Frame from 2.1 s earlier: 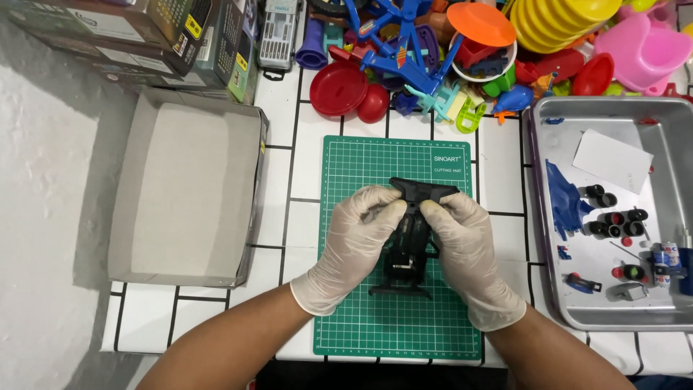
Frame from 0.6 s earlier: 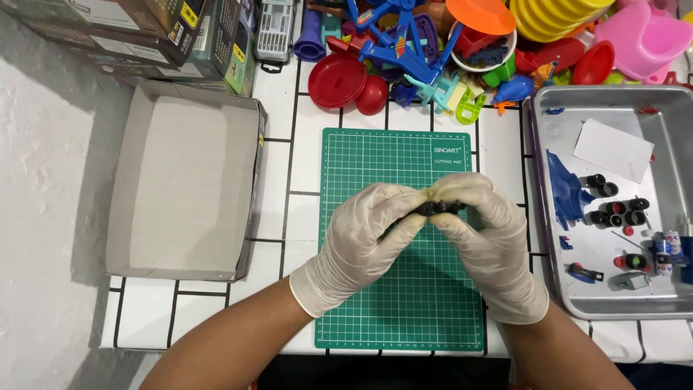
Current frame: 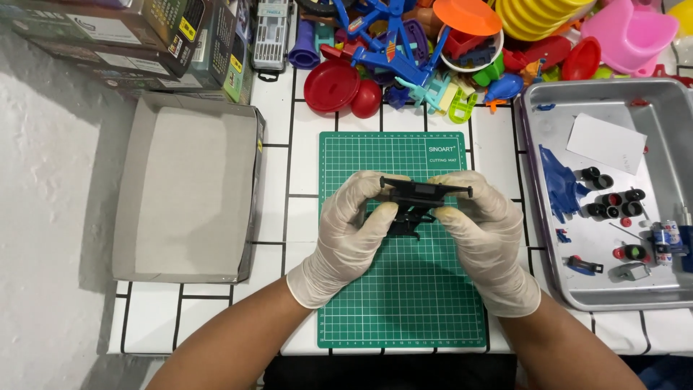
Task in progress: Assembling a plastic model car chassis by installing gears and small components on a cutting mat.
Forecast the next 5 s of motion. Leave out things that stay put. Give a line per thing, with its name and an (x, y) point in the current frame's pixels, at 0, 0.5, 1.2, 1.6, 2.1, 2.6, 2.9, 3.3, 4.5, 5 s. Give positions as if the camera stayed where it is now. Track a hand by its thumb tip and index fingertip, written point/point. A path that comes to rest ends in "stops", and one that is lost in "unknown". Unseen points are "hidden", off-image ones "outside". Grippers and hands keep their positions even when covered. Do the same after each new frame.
black plastic car chassis: (414, 208) (416, 222) (399, 217) (396, 224) (398, 226) (392, 208) (389, 204) (400, 189) (406, 208) (407, 213)
left hand: (401, 202)/(400, 186) (401, 201)/(400, 201) (393, 178)/(390, 190) (401, 182)/(391, 195) (400, 181)/(390, 196) (384, 170)/(383, 181) (380, 166)/(380, 177) (391, 169)/(398, 150) (403, 197)/(391, 163) (406, 204)/(399, 169)
right hand: (434, 211)/(438, 187) (436, 200)/(441, 198) (421, 198)/(424, 166) (397, 211)/(400, 182) (405, 202)/(403, 185) (435, 180)/(442, 147) (412, 190)/(405, 182) (418, 185)/(415, 176) (417, 189)/(418, 163) (418, 191)/(417, 173)

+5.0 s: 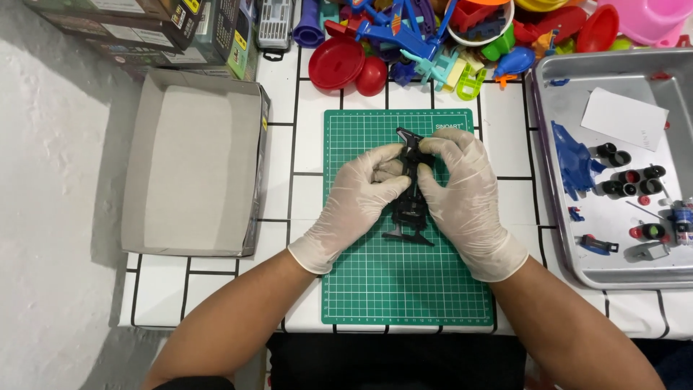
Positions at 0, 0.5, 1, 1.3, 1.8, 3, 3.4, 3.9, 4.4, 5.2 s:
left hand: (410, 181)/(403, 146) (411, 181)/(405, 147) (415, 182)/(408, 146) (408, 174)/(399, 139) (412, 178)/(405, 139) (394, 177)/(390, 149) (392, 180)/(390, 156) (420, 189)/(411, 127) (397, 181)/(398, 116) (388, 158)/(393, 130)
right hand: (423, 168)/(421, 148) (417, 167)/(421, 146) (421, 167)/(423, 147) (431, 164)/(422, 137) (429, 165)/(425, 140) (425, 161)/(420, 149) (427, 165)/(418, 154) (461, 139)/(463, 167) (497, 228)/(494, 245) (643, 258)/(658, 235)

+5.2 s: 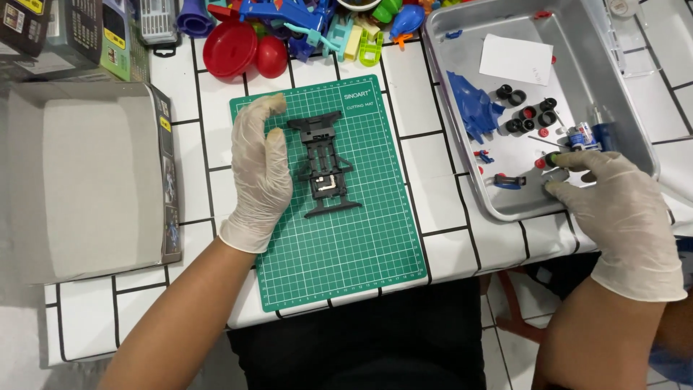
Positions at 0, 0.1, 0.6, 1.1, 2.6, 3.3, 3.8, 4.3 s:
small silver motor with blue cap: (558, 175) (556, 174) (540, 156) (358, 170) (332, 164) (337, 140) (348, 122) (348, 138)
tiny white pinion gear: (560, 131) (560, 131) (560, 131) (560, 131) (372, 165) (344, 162) (344, 162) hidden
left hand: (271, 132)/(281, 104) (272, 130)/(284, 105) (291, 126)/(286, 107) (360, 183)/(355, 153) (335, 170)/(341, 152) (337, 152)/(332, 113) (350, 133)/(343, 108) (350, 148)/(348, 127)
right hand: (550, 186)/(560, 162) (549, 187)/(557, 166) (525, 172)/(534, 133) (364, 184)/(347, 161) (377, 171)/(376, 164) (350, 142)/(337, 110) (355, 127)/(347, 110) (351, 149)/(353, 130)

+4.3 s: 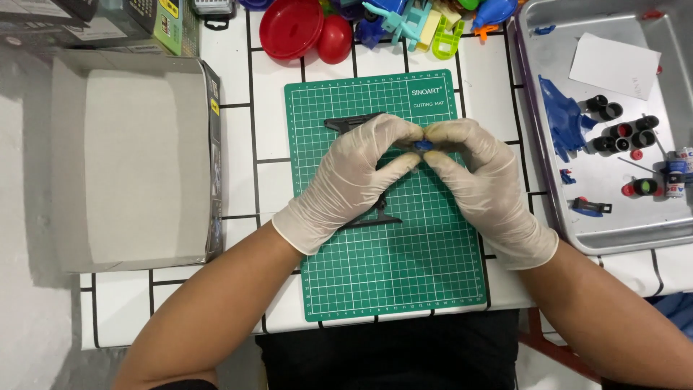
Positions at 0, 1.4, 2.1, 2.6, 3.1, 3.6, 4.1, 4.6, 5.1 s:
small silver motor with blue cap: (423, 146) (420, 165) (415, 165) (412, 167) (413, 167) (417, 163) (370, 116) (396, 132) (394, 133)
tiny white pinion gear: hidden hidden hidden hidden hidden hidden (392, 122) (416, 140) (413, 140)
left hand: (423, 157)/(425, 133) (426, 167)/(415, 156) (421, 175)/(410, 160) (420, 176)/(408, 161) (418, 174)/(409, 164) (420, 173)/(409, 157) (385, 135)/(387, 100) (389, 135)/(399, 95) (401, 132)/(404, 104)
right hand: (419, 156)/(425, 135) (421, 153)/(422, 151) (413, 155)/(418, 153) (409, 158)/(414, 161) (411, 160)/(415, 163) (420, 145)/(415, 153) (390, 128)/(380, 111) (391, 147)/(410, 123) (386, 151)/(406, 110)

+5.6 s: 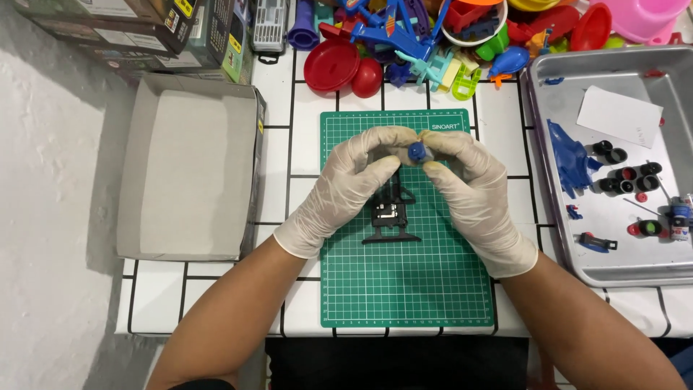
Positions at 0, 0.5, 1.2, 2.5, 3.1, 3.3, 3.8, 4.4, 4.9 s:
small silver motor with blue cap: (418, 152) (423, 162) (391, 202) (381, 209) stops
left hand: (410, 159)/(423, 135) (406, 160)/(422, 138) (384, 178)/(387, 173) (369, 218)/(379, 177) (368, 214)/(377, 173) stops
right hand: (421, 164)/(426, 139) (415, 169)/(426, 146) (397, 210)/(387, 191) (389, 217)/(378, 199) stops

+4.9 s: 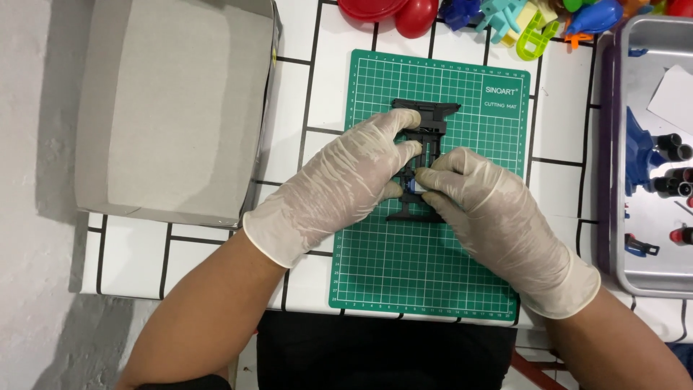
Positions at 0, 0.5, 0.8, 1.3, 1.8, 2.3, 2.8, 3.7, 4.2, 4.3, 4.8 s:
black plastic car chassis: (422, 160) (422, 160) (424, 162) (423, 161) (427, 163) (425, 163) (425, 163) (470, 182) stops
small silver motor with blue cap: (419, 185) (417, 186) (422, 186) (422, 186) (427, 188) (424, 185) (424, 187) (473, 204) hidden hidden hidden
left hand: (396, 188)/(414, 137) (396, 192)/(418, 141) (400, 187)/(418, 143) (426, 188)/(416, 156) (414, 171)/(430, 126) (411, 226)/(413, 165) (406, 222)/(413, 170) (455, 245)/(493, 103) (471, 283)/(530, 135) (474, 279)/(531, 134) (468, 200)/(523, 139)
right hand: (425, 192)/(416, 176) (430, 195)/(415, 175) (454, 187)/(448, 171) (438, 185)/(440, 184) (454, 177)/(452, 163) (431, 241)/(434, 162) (426, 235)/(434, 171) (476, 170)/(525, 100) (451, 200)/(447, 191) (450, 199)/(446, 194) (424, 202)/(427, 185)

